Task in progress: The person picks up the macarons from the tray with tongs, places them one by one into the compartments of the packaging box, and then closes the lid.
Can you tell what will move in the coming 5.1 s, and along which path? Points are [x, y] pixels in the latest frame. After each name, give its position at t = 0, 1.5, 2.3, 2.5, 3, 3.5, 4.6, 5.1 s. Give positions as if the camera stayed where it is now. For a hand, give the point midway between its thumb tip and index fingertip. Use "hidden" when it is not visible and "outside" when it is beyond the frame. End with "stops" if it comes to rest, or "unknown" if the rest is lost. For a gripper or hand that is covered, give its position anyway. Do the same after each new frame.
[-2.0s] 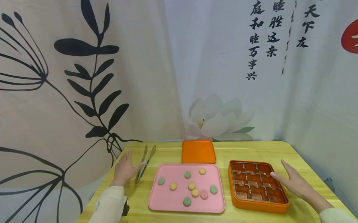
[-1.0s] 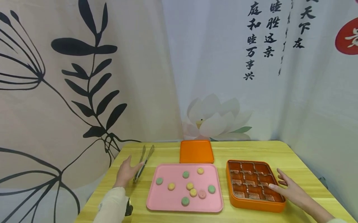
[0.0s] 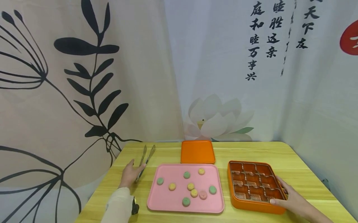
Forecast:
metal tongs: [144, 162] [145, 159] [145, 158] [144, 158] [135, 157] [137, 157] [158, 173] [161, 184]
left hand: [135, 162] [139, 164] [140, 168] [138, 169] [128, 168] [129, 166] [146, 178] [149, 189]

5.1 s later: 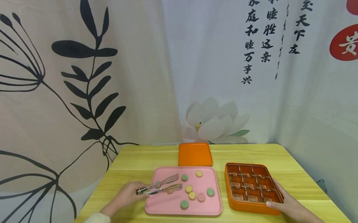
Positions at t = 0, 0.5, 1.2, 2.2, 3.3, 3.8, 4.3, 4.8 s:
metal tongs: [159, 186] [162, 201] [163, 204] [163, 204] [167, 198] [174, 193] [195, 184] [215, 183]
green macaron: [185, 204] [185, 204] [185, 204] [183, 204] [186, 195] [192, 189] [213, 182] [232, 181]
left hand: [147, 192] [149, 206] [151, 208] [152, 209] [154, 204] [160, 200] [181, 189] [199, 188]

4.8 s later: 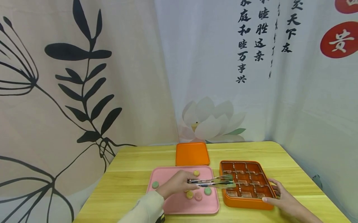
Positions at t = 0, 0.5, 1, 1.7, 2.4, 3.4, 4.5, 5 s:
metal tongs: [211, 181] [211, 180] [201, 176] [175, 174] [154, 181] [149, 191] stops
green macaron: [229, 180] [231, 194] stops
left hand: [196, 187] [197, 184] [186, 183] [161, 182] [142, 189] [137, 198] stops

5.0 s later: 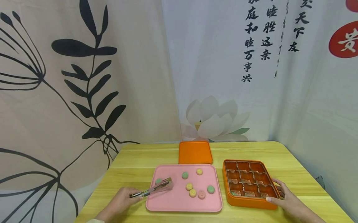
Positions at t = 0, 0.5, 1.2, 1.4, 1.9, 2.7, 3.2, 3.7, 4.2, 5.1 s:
metal tongs: [152, 190] [152, 190] [164, 184] [170, 182] [190, 175] [230, 180] [231, 181] [223, 177] [206, 175] [171, 174]
yellow macaron: [168, 183] [169, 183] [182, 178] [188, 177] [208, 172] [249, 179] [250, 194] stops
left hand: [140, 197] [141, 197] [151, 191] [157, 189] [177, 181] [213, 184] [214, 186] [207, 183] [192, 182] [159, 181]

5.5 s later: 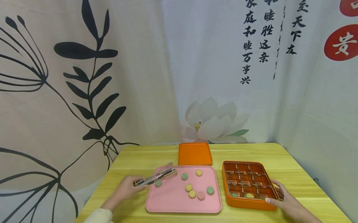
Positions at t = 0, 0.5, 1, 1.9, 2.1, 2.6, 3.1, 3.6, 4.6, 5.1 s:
metal tongs: [156, 177] [141, 183] [139, 187] [142, 190] [143, 191] [144, 192] [148, 189] [157, 185] [189, 177] [209, 176]
green macaron: [158, 183] [158, 183] [158, 183] [158, 183] [161, 185] [161, 184] [164, 181] [174, 179] [204, 172] [225, 172]
left hand: [145, 183] [131, 190] [129, 194] [131, 197] [132, 197] [133, 198] [136, 196] [146, 192] [176, 183] [194, 183]

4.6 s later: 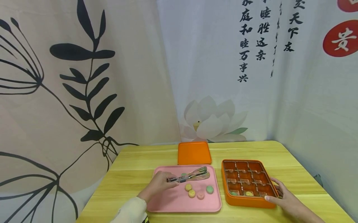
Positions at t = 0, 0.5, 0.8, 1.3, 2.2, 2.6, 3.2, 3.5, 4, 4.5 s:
metal tongs: [189, 177] [208, 175] [221, 175] [239, 179] [235, 176] [221, 174] [194, 169] [184, 168] [171, 171] [165, 173]
green macaron: [204, 171] [224, 171] [238, 170] [256, 177] [263, 194] stops
left hand: [176, 183] [193, 182] [205, 181] [224, 182] [220, 181] [206, 181] [184, 173] [174, 172] [160, 177] [154, 179]

